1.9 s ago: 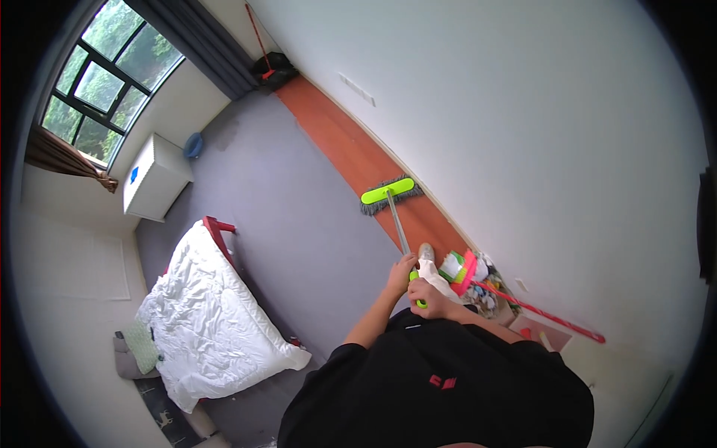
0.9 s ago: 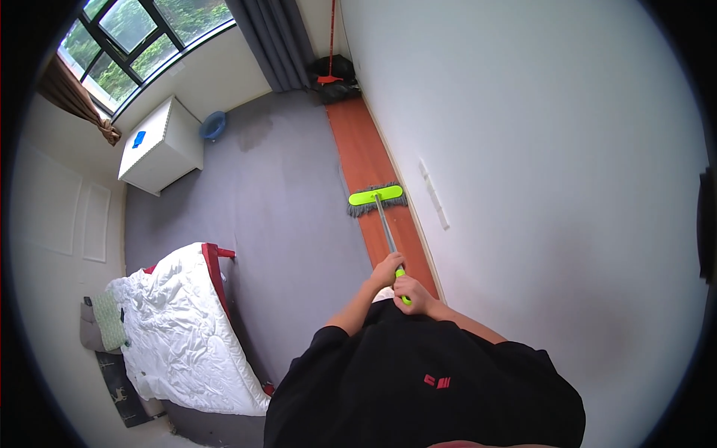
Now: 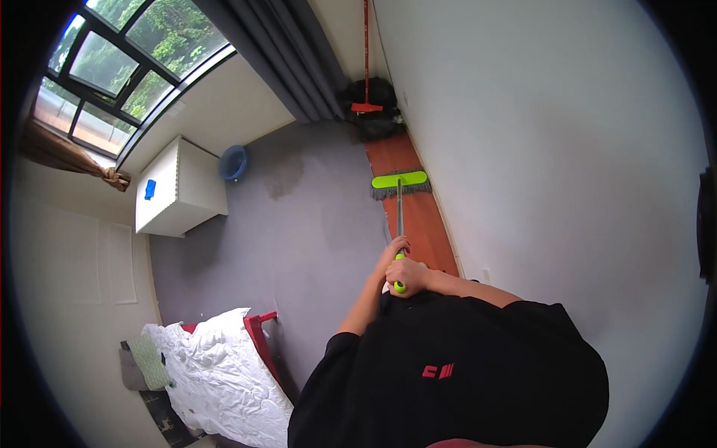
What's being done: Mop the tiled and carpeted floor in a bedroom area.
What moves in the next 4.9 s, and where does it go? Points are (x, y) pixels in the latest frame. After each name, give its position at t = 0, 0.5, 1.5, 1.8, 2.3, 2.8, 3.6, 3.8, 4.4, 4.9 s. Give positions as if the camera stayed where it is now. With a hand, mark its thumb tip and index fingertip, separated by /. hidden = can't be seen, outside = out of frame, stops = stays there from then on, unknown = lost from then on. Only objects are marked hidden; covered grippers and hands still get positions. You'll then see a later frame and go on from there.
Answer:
lime-green flat mop with metal handle: (400, 204) (377, 141) (438, 295) (445, 380) (465, 424) outside outside outside outside outside
left hand: (406, 254)/(407, 252) (391, 199)/(390, 192) (400, 311)/(403, 303) (396, 364)/(404, 360) (425, 398)/(432, 397) (426, 424)/(436, 423) outside outside outside outside
right hand: (391, 289)/(397, 285) (374, 208)/(377, 206) (377, 320)/(378, 328) (387, 364)/(384, 369) (433, 404)/(429, 407) (443, 445)/(438, 444) outside outside outside outside

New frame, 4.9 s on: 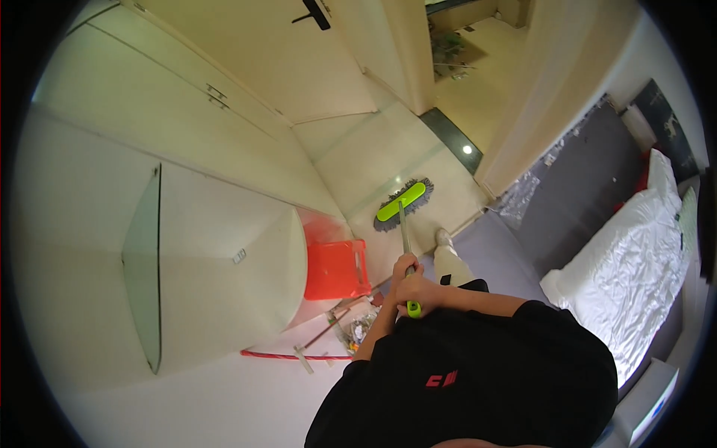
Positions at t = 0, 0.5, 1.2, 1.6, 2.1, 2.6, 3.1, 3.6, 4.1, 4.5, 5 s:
lime-green flat mop with metal handle: (403, 223) (366, 155) (306, 104) (280, 85) (258, 83) (256, 87) (279, 101) (391, 133) (393, 153) (436, 211) (479, 279)
left hand: (424, 266)/(417, 266) (405, 195)/(400, 196) (343, 111)/(339, 116) (307, 73)/(306, 80) (271, 67)/(269, 69) (264, 68)/(264, 69) (291, 89)/(294, 95) (369, 122)/(376, 121) (364, 142)/(367, 143) (391, 184)/(395, 184) (431, 227)/(432, 230)
right hand: (403, 307)/(406, 303) (396, 215)/(399, 210) (321, 107)/(324, 105) (289, 68)/(296, 65) (250, 57)/(255, 55) (242, 60)/(246, 57) (274, 78)/(276, 74) (371, 82)/(365, 82) (351, 94)/(343, 100) (381, 133)/(374, 140) (442, 208)/(440, 209)

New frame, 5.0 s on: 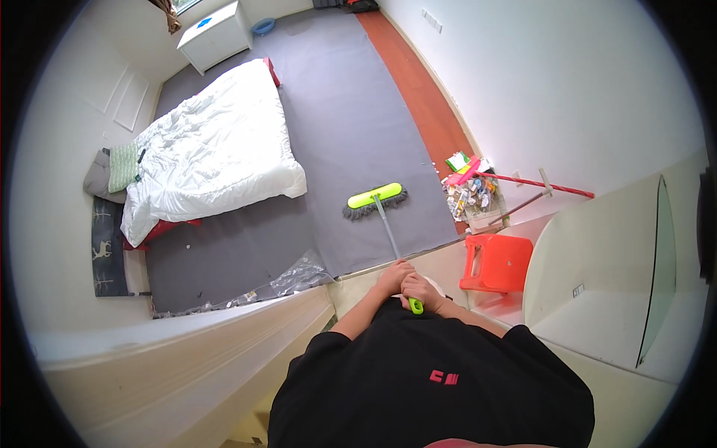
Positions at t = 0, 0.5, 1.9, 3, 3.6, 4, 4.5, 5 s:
lime-green flat mop with metal handle: (384, 220) (378, 167) (355, 67) (328, 21) (318, 7) outside outside outside
left hand: (412, 282)/(411, 279) (413, 200)/(406, 196) (382, 118)/(383, 118) (349, 41)/(352, 39) (331, 22)/(333, 22) (321, 10)/(324, 8) (323, 1)/(326, 0) (326, 1)/outside
right hand: (404, 296)/(406, 296) (401, 184)/(408, 186) (385, 111)/(386, 108) (338, 41)/(342, 40) (327, 21)/(332, 20) (320, 9)/(323, 11) outside/(325, 2) outside

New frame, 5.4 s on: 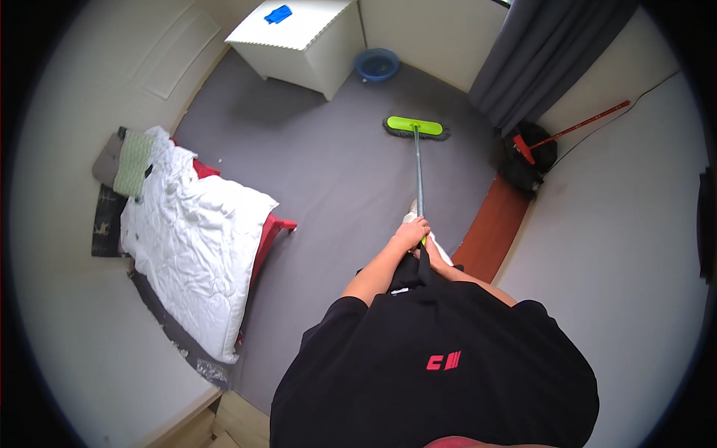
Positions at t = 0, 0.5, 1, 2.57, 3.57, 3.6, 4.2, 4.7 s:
lime-green flat mop with metal handle: (419, 161) (390, 211) (404, 266) (310, 176) (246, 135) (243, 136) (211, 127) (188, 114)
left hand: (420, 241)/(427, 234) (420, 281)/(426, 273) (460, 339)/(460, 331) (380, 228)/(382, 224) (301, 158)/(303, 165) (296, 156)/(298, 164) (238, 140)/(242, 147) (211, 122)/(208, 130)
right hand: (409, 247)/(417, 231) (416, 295)/(416, 275) (460, 340)/(459, 332) (385, 235)/(383, 229) (299, 171)/(304, 167) (294, 168)/(299, 164) (247, 155)/(253, 154) (213, 130)/(217, 130)

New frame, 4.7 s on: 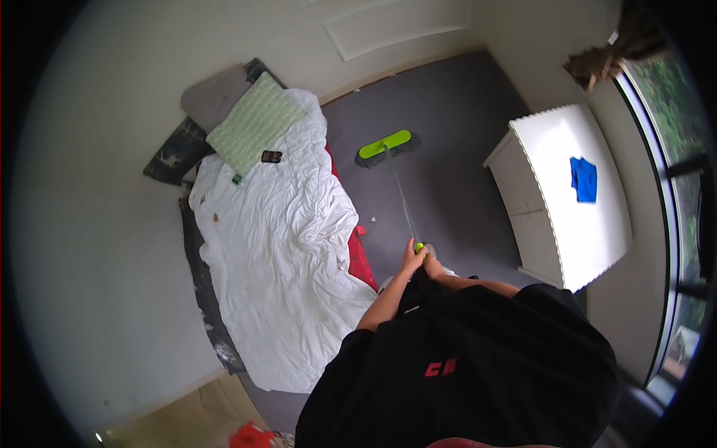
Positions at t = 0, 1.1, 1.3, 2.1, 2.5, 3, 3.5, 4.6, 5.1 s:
lime-green flat mop with metal handle: (395, 175) (344, 87) (341, 66) (369, 40) (431, 10) (493, 8) (483, 36) (455, 95) (497, 81)
left hand: (427, 246)/(411, 236) (377, 124)/(380, 113) (379, 92)/(376, 75) (395, 61)/(391, 61) (458, 35)/(454, 35) (499, 40)/(494, 39) (467, 67)/(465, 63) (384, 104)/(385, 108) (448, 82)/(452, 86)
right hand: (422, 260)/(425, 256) (382, 127)/(392, 125) (380, 76)/(384, 75) (392, 24)/(399, 24) outside/(461, 2) (491, 3)/(490, 5) (451, 19)/(447, 20) (371, 98)/(369, 106) (445, 74)/(442, 83)

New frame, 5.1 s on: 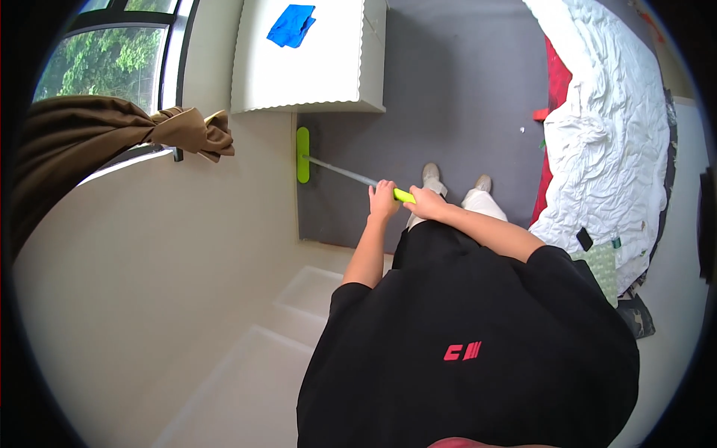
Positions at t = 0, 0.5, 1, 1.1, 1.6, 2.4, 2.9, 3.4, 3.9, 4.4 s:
lime-green flat mop with metal handle: (335, 168) (433, 157) (512, 91) (521, 64) outside outside outside outside hidden hidden
left hand: (396, 198)/(395, 190) (519, 199)/(512, 189) (568, 166)/(565, 160) (569, 149)/(566, 142) (545, 71)/(548, 68) outside outside outside unknown
right hand: (405, 203)/(414, 195) (537, 202)/(542, 195) (596, 175)/(600, 178) (593, 163)/(597, 168) (562, 79)/(564, 87) outside outside unknown

